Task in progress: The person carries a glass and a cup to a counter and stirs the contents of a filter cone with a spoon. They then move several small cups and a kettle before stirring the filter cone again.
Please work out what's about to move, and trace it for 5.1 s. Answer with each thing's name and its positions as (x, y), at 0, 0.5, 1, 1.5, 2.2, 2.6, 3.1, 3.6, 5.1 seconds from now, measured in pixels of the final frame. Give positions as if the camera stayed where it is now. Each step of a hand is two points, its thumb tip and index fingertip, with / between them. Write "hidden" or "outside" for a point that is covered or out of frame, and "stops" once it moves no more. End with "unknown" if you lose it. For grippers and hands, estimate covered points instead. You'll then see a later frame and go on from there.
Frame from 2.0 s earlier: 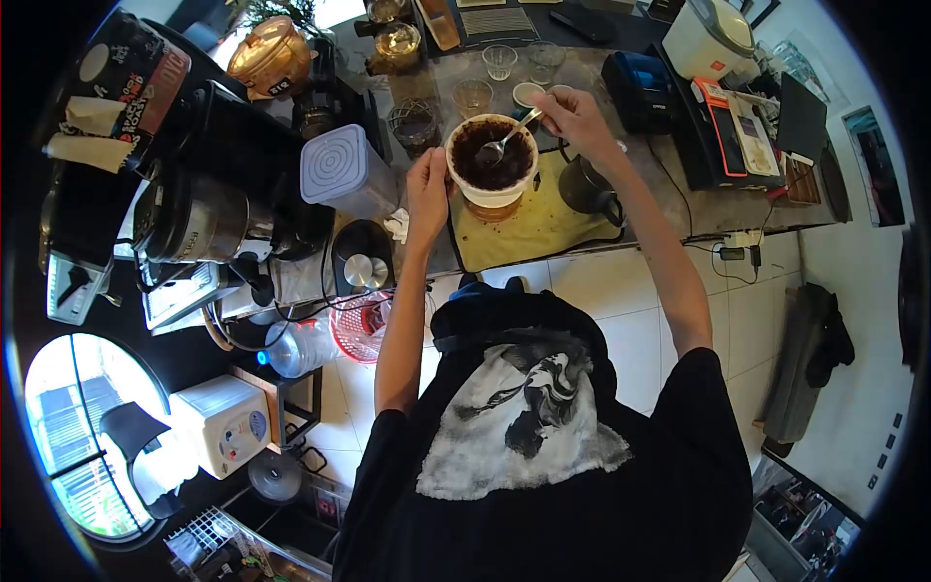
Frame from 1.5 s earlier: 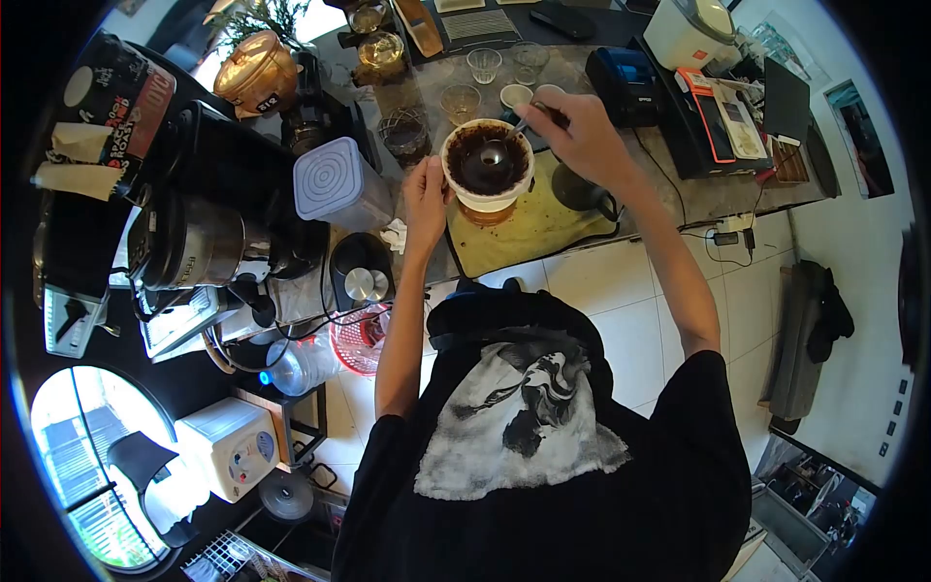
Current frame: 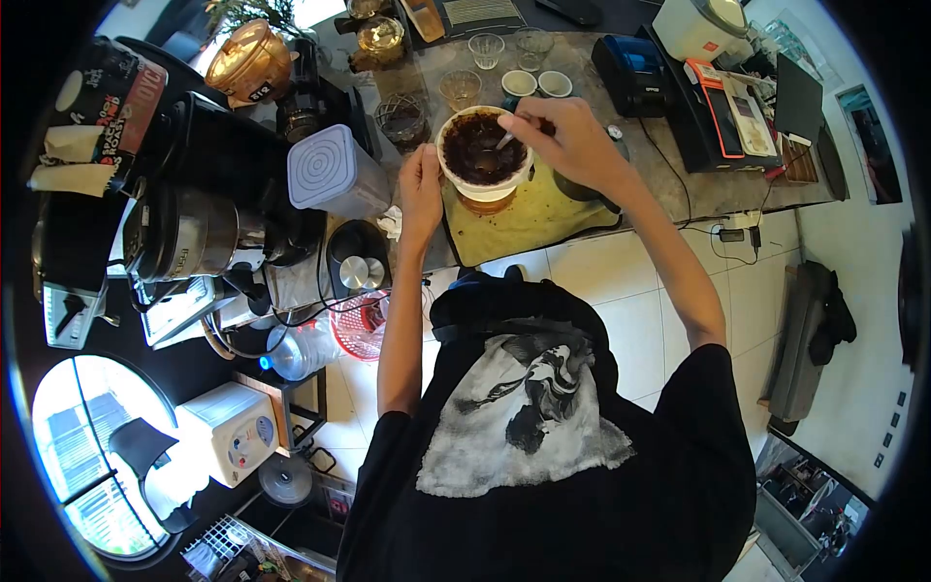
metal spoon: (505, 140) (492, 138) (492, 143) (491, 149) (504, 128) (490, 138) (484, 149) (498, 119) (499, 139)
right hand: (505, 124)/(528, 133) (493, 128)/(510, 126) (500, 120)/(522, 126) (499, 174)/(520, 163) (506, 122)/(531, 128) (494, 125)/(517, 145) (482, 146)/(505, 150) (504, 110)/(518, 107) (504, 139)/(528, 144)

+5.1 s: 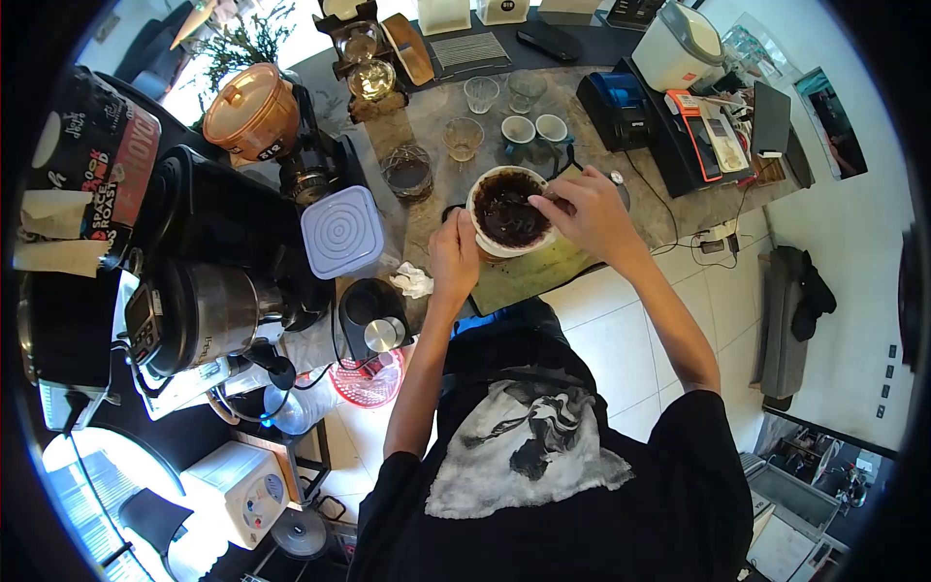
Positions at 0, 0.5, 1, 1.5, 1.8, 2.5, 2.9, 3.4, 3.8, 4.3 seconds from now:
metal spoon: (529, 202) (526, 204) (528, 206) (548, 192) (540, 216) (533, 207) (545, 194) (530, 210) (548, 200) (541, 205)
right hand: (536, 203)/(556, 206) (531, 200)/(550, 210) (520, 211)/(539, 213) (553, 190)/(555, 183) (536, 220)/(540, 211) (531, 198)/(543, 195) (557, 177)/(566, 177) (537, 200)/(547, 199) (568, 183)/(574, 181) (547, 204)/(547, 196)

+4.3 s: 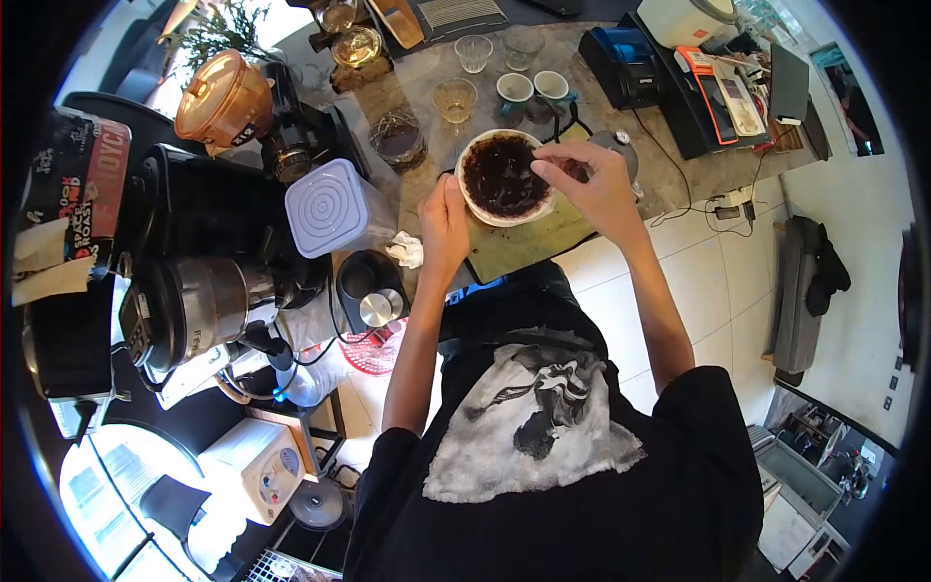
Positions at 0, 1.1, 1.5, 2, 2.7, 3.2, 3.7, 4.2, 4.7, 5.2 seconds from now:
metal spoon: (535, 169) (540, 165) (536, 183) (546, 164) (538, 173) (541, 152) (538, 164) (546, 159) (552, 142) (555, 150)
left hand: (452, 180)/(461, 197) (453, 181)/(460, 198) (453, 181)/(461, 198) (452, 179)/(461, 195) (454, 179)/(463, 193) (453, 180)/(463, 192) (453, 180)/(461, 190) (450, 172)/(467, 191) (445, 157)/(473, 167) (441, 153)/(474, 165)
right hand: (542, 167)/(542, 158) (571, 145)/(580, 173) (554, 175)/(565, 182) (558, 166)/(569, 167) (563, 159)/(571, 173) (556, 152)/(572, 151) (548, 149)/(563, 163) (569, 142)/(581, 156) (566, 118)/(576, 140) (593, 126)/(605, 147)

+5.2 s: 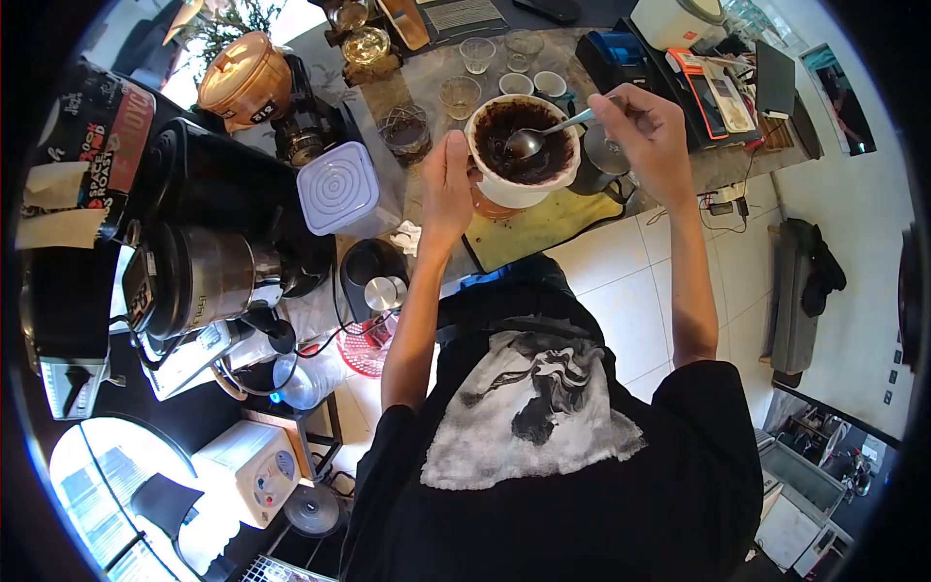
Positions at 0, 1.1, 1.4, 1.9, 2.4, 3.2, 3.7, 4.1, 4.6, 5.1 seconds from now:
metal spoon: (559, 127) (552, 140) (551, 145) (552, 128) (558, 130) (570, 103) (555, 117) (556, 128) (566, 112) (559, 122)
left hand: (453, 132)/(482, 146) (454, 146)/(472, 169) (451, 147)/(469, 170) (446, 147)/(463, 172) (459, 135)/(478, 150) (453, 121)/(478, 139) (453, 124)/(476, 141) (453, 120)/(481, 137) stops
right hand: (592, 103)/(603, 124) (579, 117)/(584, 142) (574, 133)/(583, 144) (565, 125)/(578, 130) (585, 108)/(592, 134) (583, 95)/(594, 97) (578, 97)/(586, 120) (582, 110)/(592, 124) (587, 100)/(596, 105) (599, 98)/(606, 127)

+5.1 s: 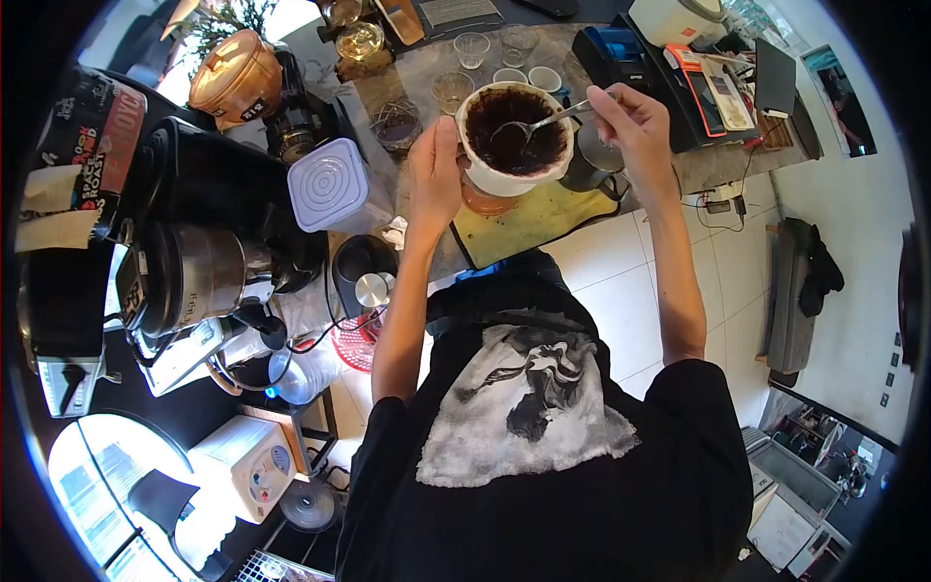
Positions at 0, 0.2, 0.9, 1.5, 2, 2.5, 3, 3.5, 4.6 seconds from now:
metal spoon: (551, 118) (557, 122) (565, 121) (547, 126) (543, 127) (550, 128) (540, 140) (559, 112) (562, 124)
right hand: (592, 93)/(599, 123) (598, 101)/(606, 128) (582, 112)/(592, 124) (594, 96)/(603, 127) (556, 122)/(569, 125) (569, 106)/(578, 133) (577, 117)/(584, 141) (582, 99)/(593, 114) (561, 124)/(572, 129)

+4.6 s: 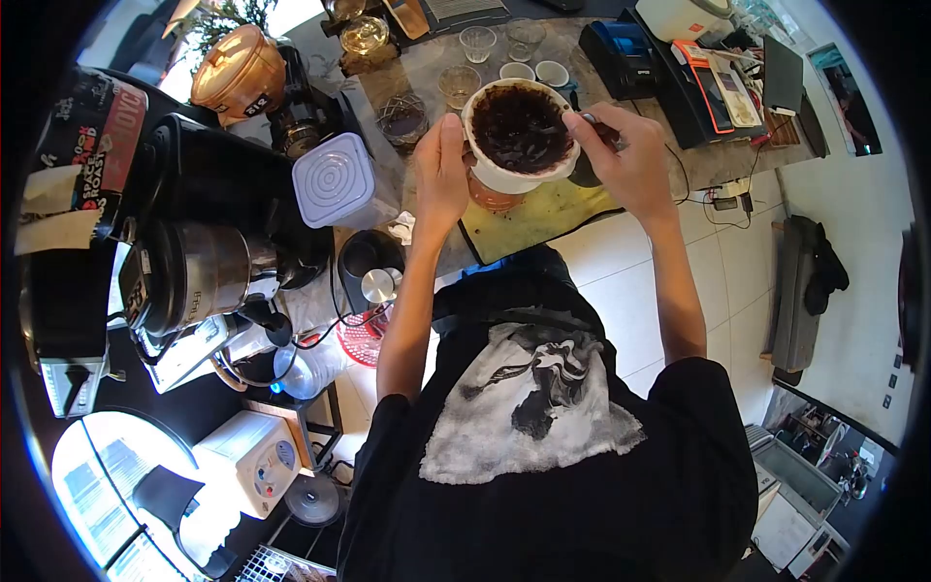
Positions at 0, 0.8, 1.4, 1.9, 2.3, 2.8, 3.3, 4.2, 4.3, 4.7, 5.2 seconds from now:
metal spoon: (572, 119) (557, 114) (558, 120) (550, 126) (542, 134) (554, 119) (545, 132) (558, 126) (555, 132) (547, 134) (557, 128)
right hand: (572, 120)/(582, 124) (599, 86)/(609, 120) (566, 114)/(578, 122) (568, 107)/(577, 131) (573, 110)/(581, 134) (570, 111)/(580, 119) (572, 110)/(581, 139) (573, 116)/(583, 124) (570, 118)/(580, 132) (587, 110)/(593, 139) (566, 126)/(578, 132)

